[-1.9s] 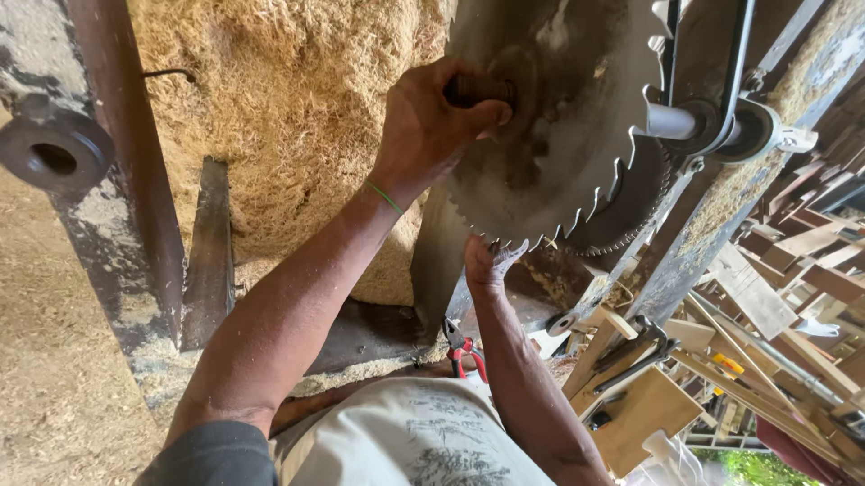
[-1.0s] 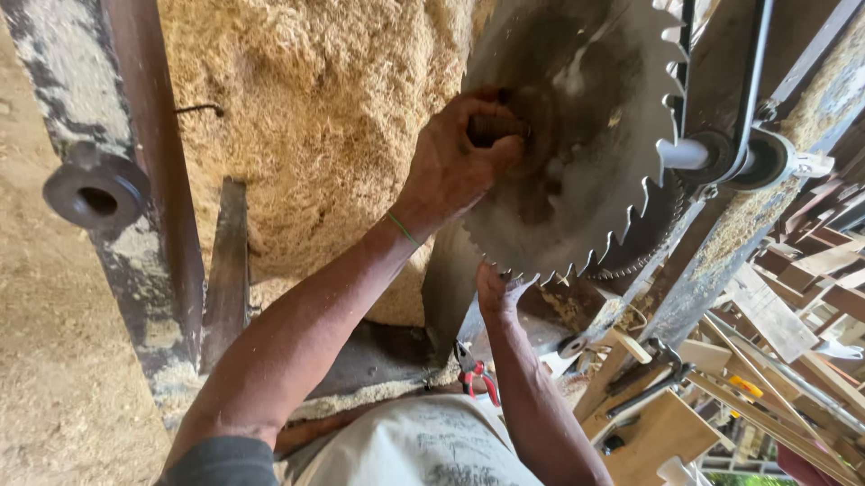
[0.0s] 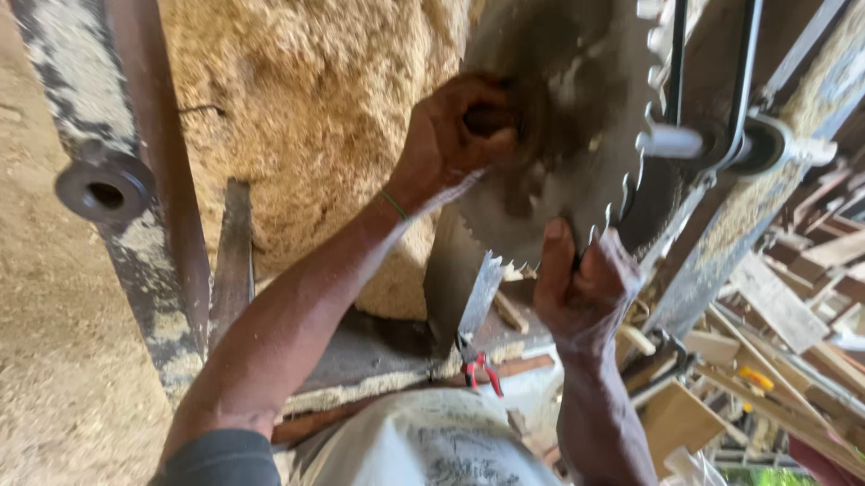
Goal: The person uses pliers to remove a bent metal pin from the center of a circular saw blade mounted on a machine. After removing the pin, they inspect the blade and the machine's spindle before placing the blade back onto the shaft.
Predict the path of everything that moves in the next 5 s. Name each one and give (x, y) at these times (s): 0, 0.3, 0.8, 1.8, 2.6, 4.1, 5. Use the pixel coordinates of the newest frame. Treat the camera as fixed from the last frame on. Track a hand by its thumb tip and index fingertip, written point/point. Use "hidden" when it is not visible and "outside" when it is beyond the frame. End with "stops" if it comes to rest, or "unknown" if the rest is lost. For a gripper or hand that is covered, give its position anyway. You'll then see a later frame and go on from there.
large coarse-toothed circular saw blade: (524, 121) (526, 116) (525, 118) (532, 114) (527, 116) (501, 100) (509, 112)
left hand: (504, 138)/(502, 109) (504, 132)/(506, 103) (506, 130)/(503, 107) (498, 124)/(498, 111) (489, 127)/(499, 101) (481, 135)/(482, 120) (483, 133)/(448, 127)
right hand: (559, 226)/(557, 247) (558, 222)/(558, 236) (559, 217)/(558, 234) (548, 223)/(551, 241) (510, 241)/(547, 222) (671, 151)/(647, 129) (528, 83)/outside

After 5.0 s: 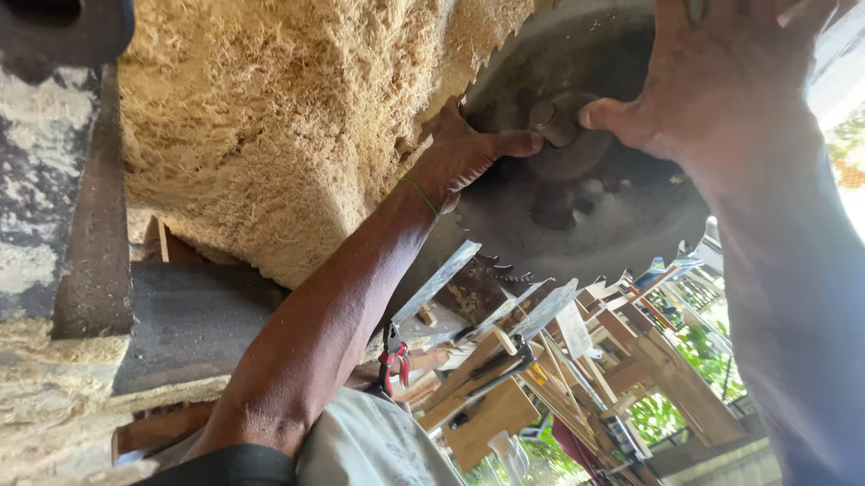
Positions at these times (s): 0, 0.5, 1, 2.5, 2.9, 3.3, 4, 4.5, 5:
large coarse-toothed circular saw blade: (568, 132) (568, 131) (549, 156) (621, 190) (608, 187) (601, 170) (498, 288) (469, 332) (484, 329)
small bent metal pin: hidden hidden hidden hidden hidden (524, 128) (475, 322) (450, 424) hidden
left hand: (537, 146)/(471, 105) (538, 141)/(453, 106) (522, 173)/(424, 113) (560, 185)/(595, 172) (579, 172)/(585, 150) (552, 157)/(558, 131) (356, 328)/(351, 295) (440, 419)/(475, 422) (444, 404)/(458, 403)
right hand: (607, 114)/outside (596, 113)/outside (687, 202)/(707, 185) (670, 283)/(662, 278) (694, 252)/(676, 252) (699, 247)/(671, 249) (592, 354)/(586, 324) (507, 302)/(499, 294) (470, 362)/(481, 340)

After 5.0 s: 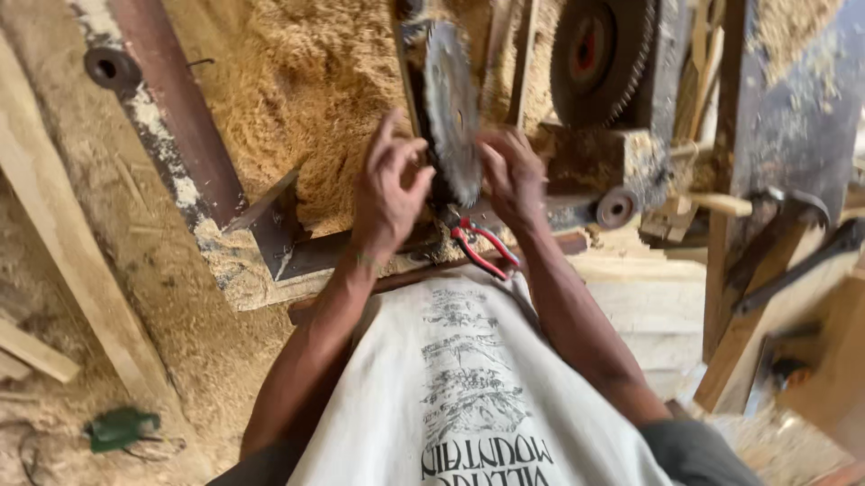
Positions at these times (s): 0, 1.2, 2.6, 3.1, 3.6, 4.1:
large coarse-toothed circular saw blade: (456, 115) (452, 160) (484, 78) (444, 81) (460, 92) (470, 84)
small bent metal pin: hidden hidden (322, 224) (339, 239) (362, 165) (382, 105)
left hand: (429, 173)/(419, 152) (362, 200)/(371, 205) (344, 227)/(330, 202) (357, 239)/(344, 215) (362, 167)/(359, 169) (398, 112)/(390, 117)
right hand: (481, 159)/(483, 138) (432, 84)/(432, 95) (555, 124)/(555, 129) (495, 144)/(489, 144) (458, 216)/(458, 170) (437, 195)/(426, 170)

